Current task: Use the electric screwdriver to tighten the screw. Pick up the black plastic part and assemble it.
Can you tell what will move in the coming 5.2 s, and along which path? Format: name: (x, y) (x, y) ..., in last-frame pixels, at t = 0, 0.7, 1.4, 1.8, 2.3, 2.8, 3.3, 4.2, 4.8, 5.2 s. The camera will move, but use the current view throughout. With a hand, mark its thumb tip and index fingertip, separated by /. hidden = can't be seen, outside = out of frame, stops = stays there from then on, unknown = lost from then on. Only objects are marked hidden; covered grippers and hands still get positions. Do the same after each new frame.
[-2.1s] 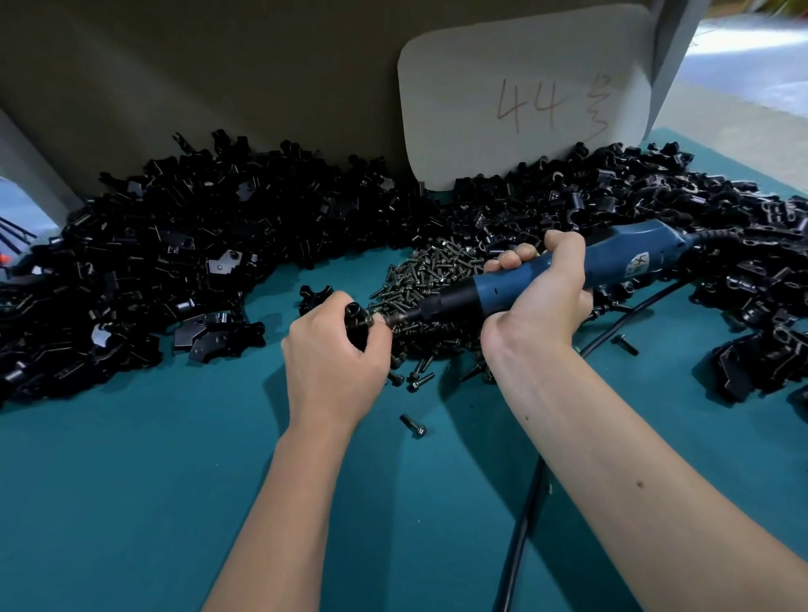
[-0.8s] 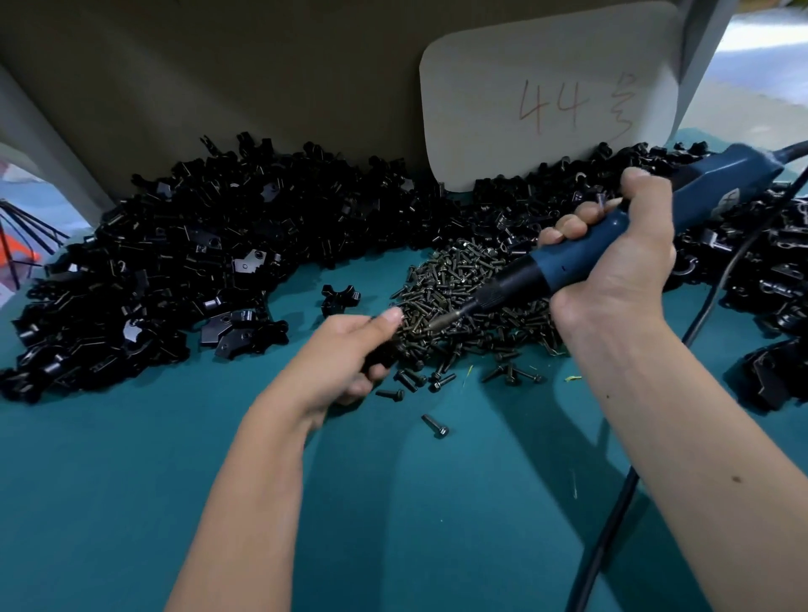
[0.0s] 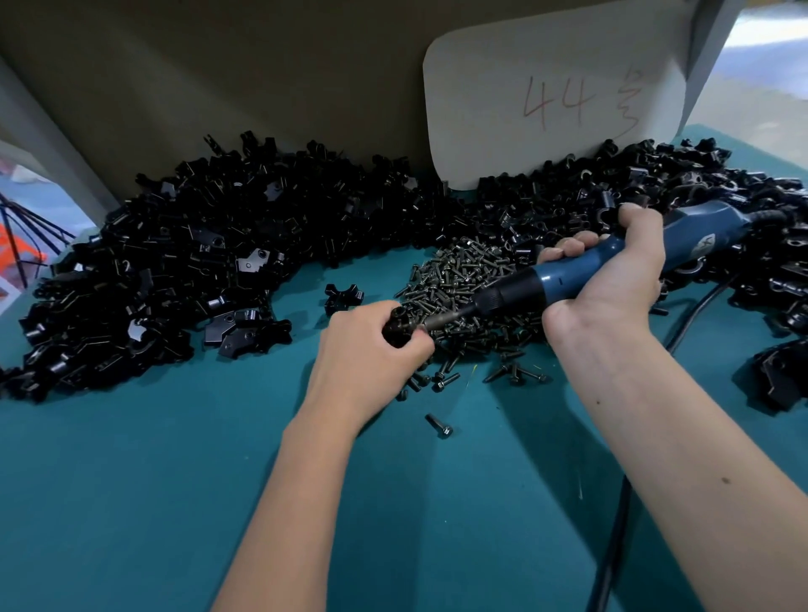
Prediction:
blue electric screwdriver: (591, 268) (588, 277) (586, 279) (583, 280) (580, 282) (586, 275) (592, 268) (494, 273) (477, 298) (473, 311)
black ring clamp assembly: (400, 328) (412, 326) (410, 322) (410, 322) (409, 326) (410, 326) (417, 319) (371, 305) (398, 310) (448, 294)
left hand: (419, 334)/(394, 348) (425, 326)/(402, 338) (438, 323)/(405, 337) (437, 325)/(405, 340) (436, 327)/(403, 342) (440, 327)/(403, 342) (446, 319)/(411, 335) (343, 275)/(377, 285) (373, 289)/(396, 291) (422, 258)/(449, 280)
right hand: (601, 204)/(601, 235) (589, 232)/(596, 246) (587, 236)/(592, 252) (585, 234)/(590, 250) (583, 236)/(590, 252) (587, 228)/(593, 247) (601, 216)/(603, 240) (479, 258)/(511, 240) (472, 269)/(508, 262) (448, 287)/(452, 270)

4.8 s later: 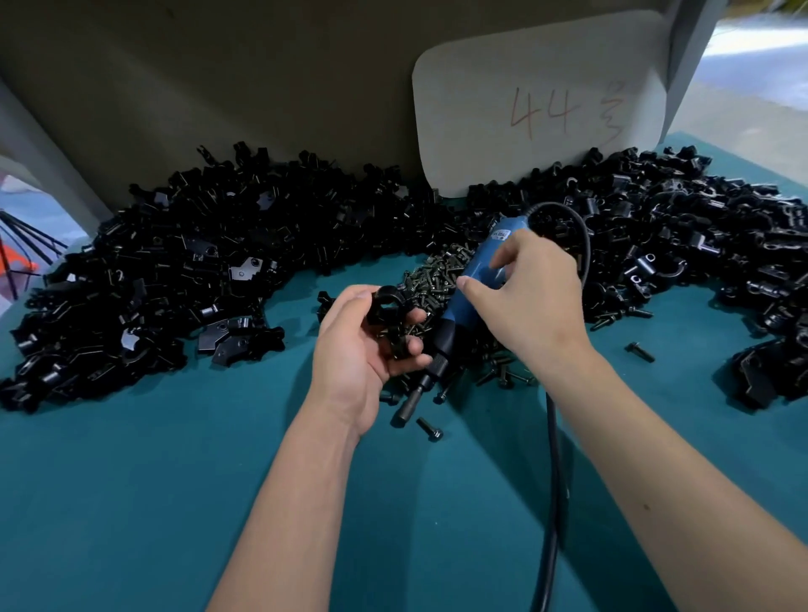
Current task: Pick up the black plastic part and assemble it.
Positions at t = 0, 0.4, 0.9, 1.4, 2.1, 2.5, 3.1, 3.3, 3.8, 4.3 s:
blue electric screwdriver: (467, 303) (463, 319) stops
black ring clamp assembly: (389, 315) (437, 299) (745, 344) (746, 358) stops
black plastic bracket part: (324, 304) (324, 304) (324, 304) (324, 304) (324, 304) (342, 304) (357, 294) (379, 278) (409, 284) (398, 283)
black plastic clamp half: hidden hidden hidden hidden (633, 267) (441, 281) (432, 263) (451, 256) (452, 260) (458, 259)
left hand: (364, 295)/(387, 298) (411, 265)/(438, 286) (724, 343)/(738, 347) (678, 319)/(688, 329) (590, 282)/(617, 280) (344, 307)/(334, 280) (357, 295)/(357, 283) (382, 289)/(378, 268) (398, 297)/(411, 269) (403, 286)/(375, 262)
right hand: (461, 275)/(496, 268) (436, 293)/(441, 276) (749, 359)/(741, 344) (697, 284)/(656, 272) (643, 239)/(633, 253) (437, 252)/(426, 278) (420, 278)/(412, 246) (446, 259)/(442, 232) (451, 297)/(433, 234) (444, 270)/(455, 244)

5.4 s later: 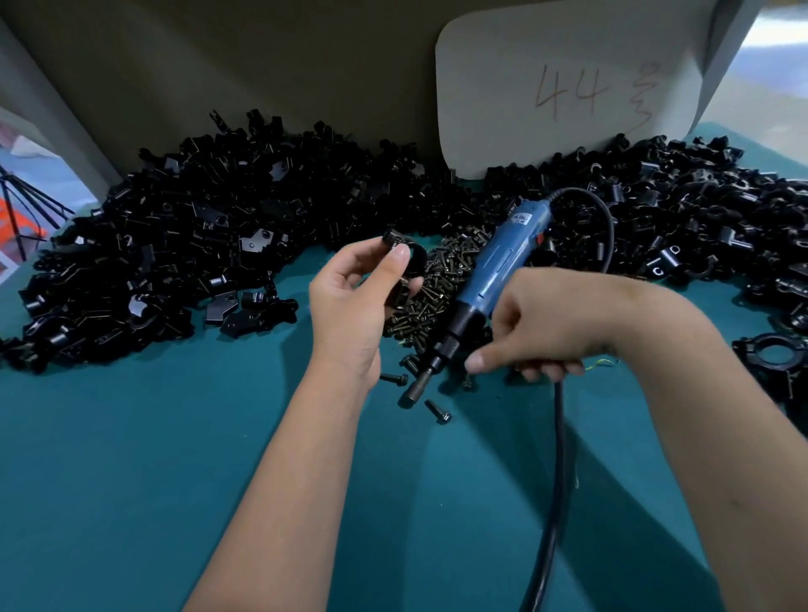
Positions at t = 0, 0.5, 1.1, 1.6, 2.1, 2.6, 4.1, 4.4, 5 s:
black plastic bracket part: (399, 262) (405, 268) (436, 268) (444, 268) (450, 267) (442, 270) (410, 268) (410, 268) (430, 269)
black plastic clamp half: (415, 259) (422, 262) (454, 276) (460, 277) (466, 273) hidden (430, 262) (428, 263) (452, 267)
small metal screw: hidden (485, 333) (461, 257) (454, 259) (452, 252) (441, 254) (405, 250) (405, 251) hidden
small metal screw: hidden hidden hidden hidden hidden hidden (489, 400) (481, 350) (459, 243)
left hand: (407, 253)/(402, 246) (409, 256)/(404, 248) (444, 276)/(440, 257) (448, 277)/(447, 256) (453, 280)/(445, 253) (455, 284)/(447, 253) (429, 273)/(411, 260) (432, 275)/(413, 258) (454, 292)/(430, 256)
right hand: (465, 363)/(516, 370) (493, 330)/(493, 338) (474, 262)/(483, 257) (466, 256)/(466, 259) (468, 246)/(466, 251) (445, 236)/(467, 271) (497, 397)/(499, 390) (484, 336)/(493, 347) (468, 231)/(465, 252)

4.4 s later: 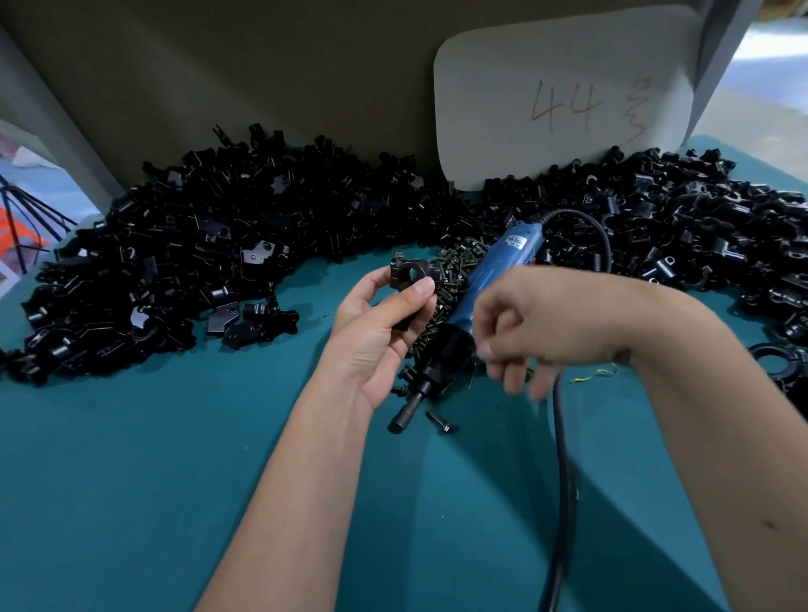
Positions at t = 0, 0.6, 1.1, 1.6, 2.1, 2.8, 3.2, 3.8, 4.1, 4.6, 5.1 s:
black plastic bracket part: (410, 280) (430, 281) (433, 280) (434, 277) (427, 270) (425, 270) (426, 267) (419, 264) (430, 268) (421, 261) (411, 293)
black plastic clamp half: (428, 275) (452, 280) (453, 281) (456, 276) (447, 267) (447, 273) (447, 265) (440, 263) (441, 262) (443, 261) (425, 281)
small metal screw: (481, 361) (458, 256) (438, 259) (438, 258) (432, 252) (429, 253) (432, 250) (422, 248) (431, 249) (424, 246) hidden
left hand: (432, 287)/(413, 270) (454, 304)/(430, 268) (460, 302)/(438, 266) (458, 294)/(442, 264) (447, 288)/(431, 258) (447, 287)/(430, 264) (454, 290)/(428, 257) (444, 283)/(421, 253) (457, 290)/(434, 261) (449, 283)/(423, 254) (410, 260)/(414, 267)
right hand: (483, 347)/(493, 358) (467, 244)/(464, 264) (451, 248)/(462, 266) (454, 256)/(461, 263) (456, 241)/(436, 247) (439, 243)/(448, 258) (447, 236)/(439, 254) (448, 241)/(426, 245) (443, 240)/(456, 264) (451, 238)/(433, 247) (451, 225)/(444, 271)

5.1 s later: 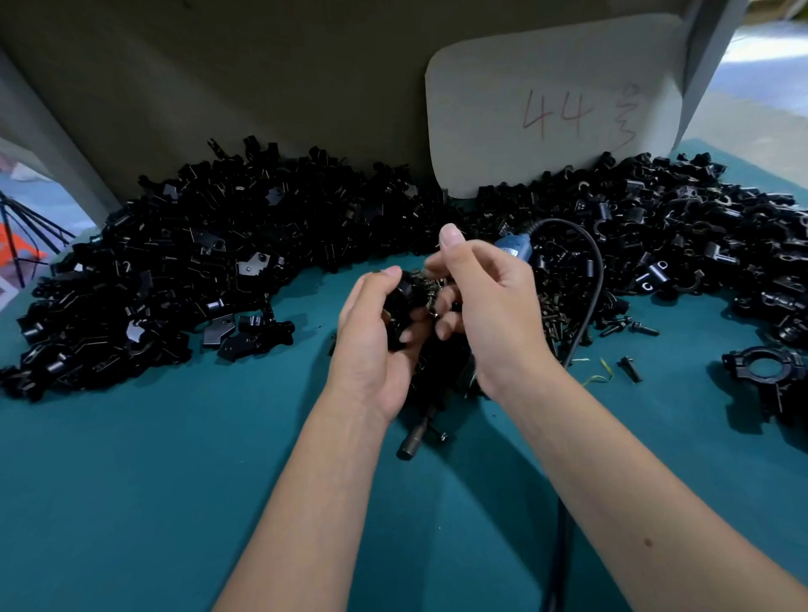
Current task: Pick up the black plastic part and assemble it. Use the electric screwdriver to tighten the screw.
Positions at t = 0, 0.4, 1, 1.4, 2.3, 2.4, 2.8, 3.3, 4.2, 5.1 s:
blue electric screwdriver: (457, 348) (465, 329) (531, 256) (565, 288) (563, 288) (562, 286) (560, 289) (563, 279) (600, 279) (598, 273)
black plastic bracket part: (405, 303) (369, 308) (374, 308) (384, 352) (396, 368) (395, 368) (397, 368) (400, 369) (422, 326) (405, 328)
black plastic clamp half: (419, 290) (381, 294) (383, 297) hidden hidden hidden hidden hidden hidden (415, 324)
left hand: (404, 270)/(407, 277) (361, 279)/(371, 302) (369, 282)/(369, 307) (400, 332)/(384, 342) (406, 347)/(387, 352) (406, 347)/(388, 353) (406, 347)/(381, 347) (412, 347)/(395, 355) (439, 330)/(412, 347) (440, 328)/(408, 340)
right hand: (443, 235)/(437, 280) (436, 302)/(515, 271) (535, 189)/(520, 220) (578, 219)/(566, 251) (563, 235)/(565, 264) (564, 235)/(566, 263) (563, 239)/(566, 267) (564, 228)/(568, 258) (599, 230)/(604, 258) (642, 202)/(612, 244)

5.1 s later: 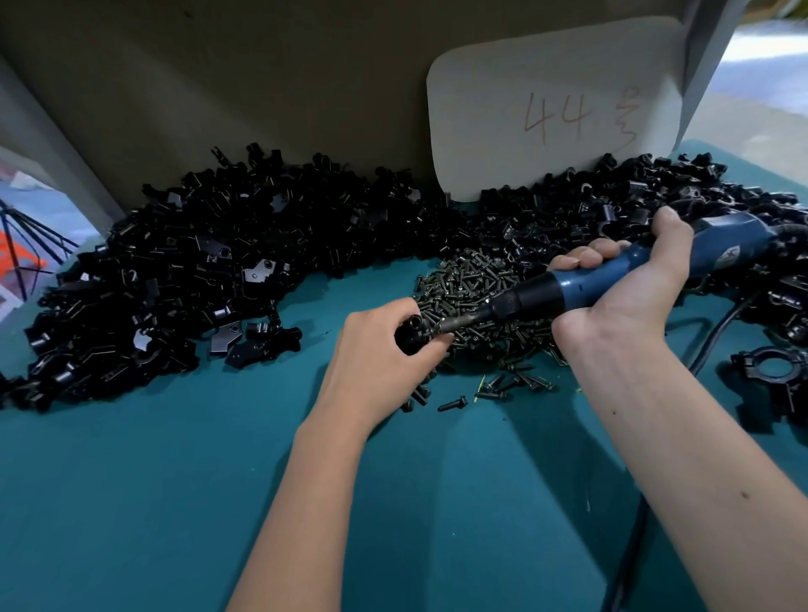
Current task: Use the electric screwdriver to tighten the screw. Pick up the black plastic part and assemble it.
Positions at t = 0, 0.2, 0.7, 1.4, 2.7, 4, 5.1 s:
blue electric screwdriver: (606, 275) (602, 277) (606, 281) (604, 286) (608, 270) (642, 247) (490, 329)
black plastic bracket part: (413, 333) (413, 335) (428, 333) (429, 331) (425, 334) (400, 324) (445, 293)
black plastic clamp half: (423, 329) (424, 332) (438, 329) hidden hidden (409, 319) (456, 279)
left hand: (448, 333)/(416, 345) (456, 340)/(426, 346) (464, 337)/(428, 348) (455, 332)/(424, 339) (445, 343)/(424, 343) (431, 321)/(393, 336) (471, 281)/(451, 284)
right hand: (649, 204)/(619, 246) (639, 210)/(610, 248) (631, 220)/(616, 255) (620, 232)/(611, 261) (624, 214)/(617, 247) (680, 165)/(654, 214) (493, 256)/(509, 256)

